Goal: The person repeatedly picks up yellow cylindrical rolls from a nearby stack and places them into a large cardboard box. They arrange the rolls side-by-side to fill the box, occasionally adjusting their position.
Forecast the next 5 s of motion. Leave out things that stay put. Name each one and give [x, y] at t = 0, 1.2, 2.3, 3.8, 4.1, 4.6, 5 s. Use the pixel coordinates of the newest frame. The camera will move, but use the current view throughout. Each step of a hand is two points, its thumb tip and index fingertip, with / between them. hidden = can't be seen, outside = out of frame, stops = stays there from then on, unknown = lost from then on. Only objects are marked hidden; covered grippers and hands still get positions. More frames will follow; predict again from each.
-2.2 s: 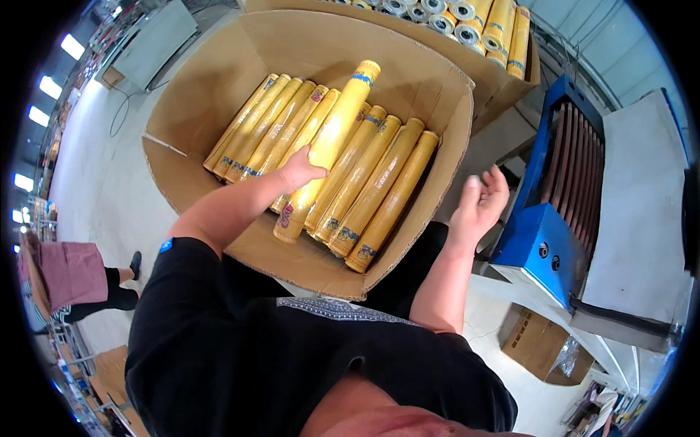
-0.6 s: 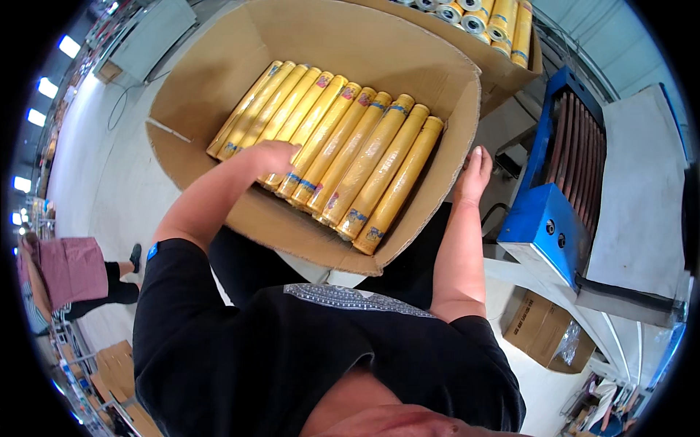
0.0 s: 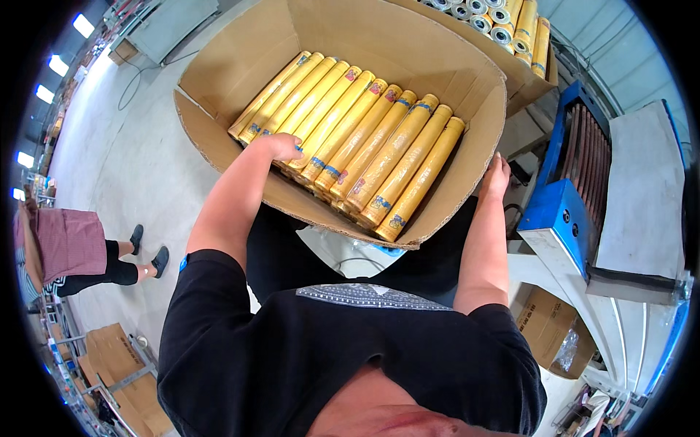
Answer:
left hand: [298, 157]/[298, 141] [299, 157]/[295, 152] stops
right hand: [496, 152]/[495, 154] [495, 155]/[498, 157] [498, 157]/[502, 159] [499, 156]/[503, 160] [499, 157]/[504, 159] [499, 157]/[503, 160] [521, 153]/[523, 153]

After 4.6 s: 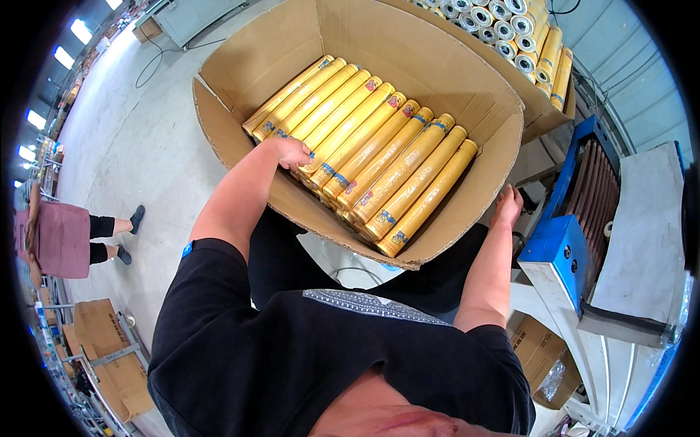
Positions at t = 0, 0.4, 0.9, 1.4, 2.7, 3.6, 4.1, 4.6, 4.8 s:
yellow wrapped roll: [609, 229] [609, 229] [601, 186] [582, 176] [466, 72] [400, 149] [397, 156] stops
yellow wrapped roll: hidden hidden hidden hidden [588, 198] [499, 92] [428, 96] [381, 133] [379, 141]
left hand: [310, 163]/[308, 160] [311, 164]/[309, 159] [305, 163]/[301, 164] [321, 133]/[306, 102] [360, 70]/[391, 14] [404, 157]/[395, 142] [438, 91]/[440, 95] [381, 144]/[374, 127] [384, 147]/[378, 136]
right hand: [509, 185]/[512, 188] [531, 184]/[533, 183] [594, 183]/[589, 172] [557, 147]/[552, 134] [576, 178]/[551, 160] [441, 163]/[454, 144] [401, 172]/[428, 144] [406, 174]/[421, 138] [409, 181]/[421, 146]

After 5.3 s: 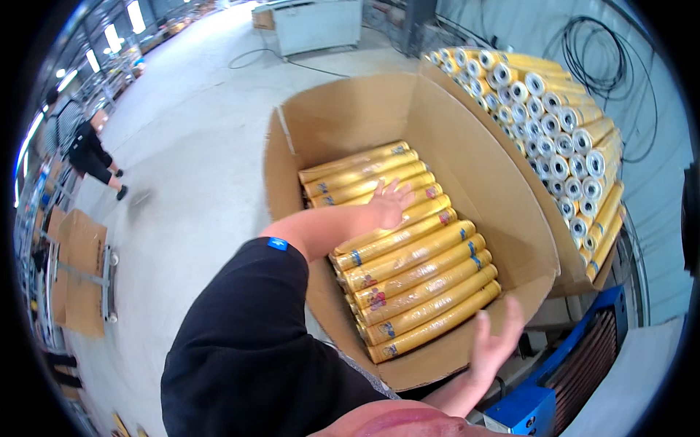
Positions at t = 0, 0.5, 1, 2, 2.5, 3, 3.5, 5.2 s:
left hand: [403, 220]/[412, 194] [286, 178]/[271, 157] [298, 192]/[283, 160] [303, 190]/[292, 163] [287, 192]/[273, 158] [293, 197]/[281, 171] [64, 201]/[40, 235] [256, 205]/[237, 171]
right hand: [483, 316]/[511, 300] [520, 319]/[513, 310] [541, 343]/[541, 330] [577, 376]/[578, 369] [579, 352]/[557, 335] [566, 347]/[564, 324] [558, 335]/[558, 313] [550, 352]/[544, 342]

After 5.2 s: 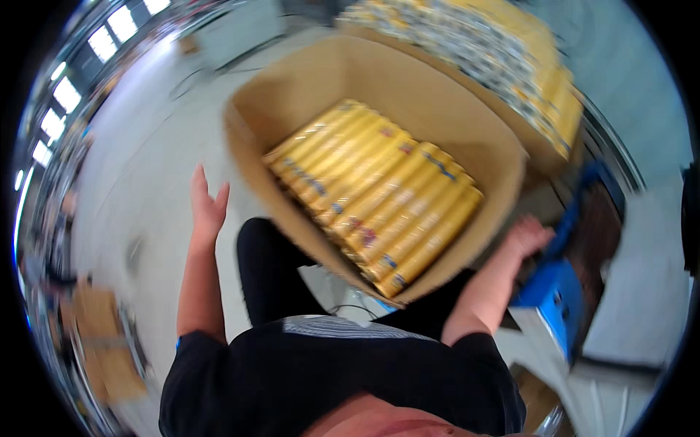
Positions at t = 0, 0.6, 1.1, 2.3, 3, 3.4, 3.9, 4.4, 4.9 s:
yellow wrapped roll: hidden [588, 235] hidden [470, 154] [293, 126] [372, 171] [371, 183] stops
yellow wrapped roll: hidden hidden hidden [592, 252] [492, 158] [480, 121] [436, 105] [416, 111] [352, 143]
left hand: [225, 185]/[201, 164] [281, 200]/[275, 179] [63, 220]/[41, 271] [458, 167]/[490, 135] [299, 136]/[305, 123] [377, 180]/[381, 159] [356, 206]/[354, 193] [383, 115]/[404, 131] [355, 158]/[352, 143]
right hand: [548, 231]/[537, 224] [558, 229]/[549, 215] [568, 211]/[564, 194] [515, 223]/[501, 203] [470, 176]/[465, 164] [420, 201]/[441, 183] [396, 195]/[419, 176] [383, 198]/[412, 182] [449, 206]/[472, 176]

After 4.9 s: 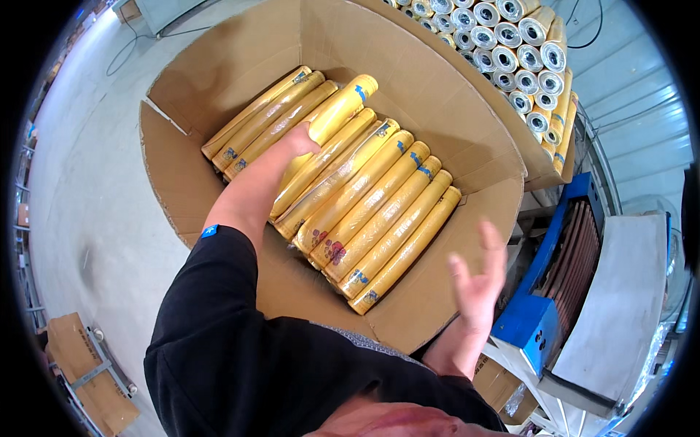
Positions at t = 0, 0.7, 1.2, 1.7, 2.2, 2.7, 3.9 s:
yellow wrapped roll: [315, 133] [334, 154] [327, 163] stops
left hand: [318, 148]/[313, 127] [313, 172]/[319, 156] [226, 183]/[226, 158] [252, 168]/[249, 146] [213, 183]/[209, 168] [219, 186]/[210, 172] [209, 184]/[204, 174]
right hand: [453, 256]/[486, 224] [513, 236]/[517, 224] [521, 249]/[512, 238] [539, 257]/[533, 238] [529, 233]/[520, 209] [534, 234]/[526, 211] [542, 239]/[534, 215]

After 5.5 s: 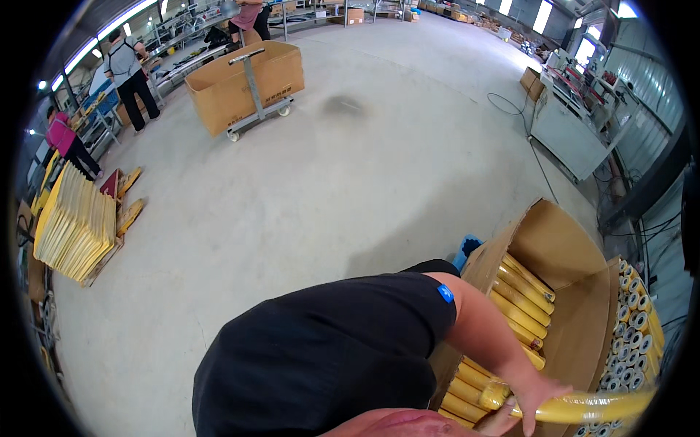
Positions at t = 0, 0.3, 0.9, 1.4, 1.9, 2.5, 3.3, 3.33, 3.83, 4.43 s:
yellow wrapped roll: [569, 406] [545, 324] [509, 316] [506, 319] [511, 323] stops
left hand: [535, 407]/[561, 385] [532, 345]/[541, 336] [490, 315]/[505, 302] [488, 314]/[497, 307] [512, 277]/[525, 267] [508, 273]/[507, 265] [507, 276]/[503, 268] [503, 276]/[500, 267] [500, 265]/[497, 257] [498, 261]/[494, 255]
right hand: [500, 404]/[516, 405] [515, 428]/[544, 424] outside outside outside outside outside outside outside outside

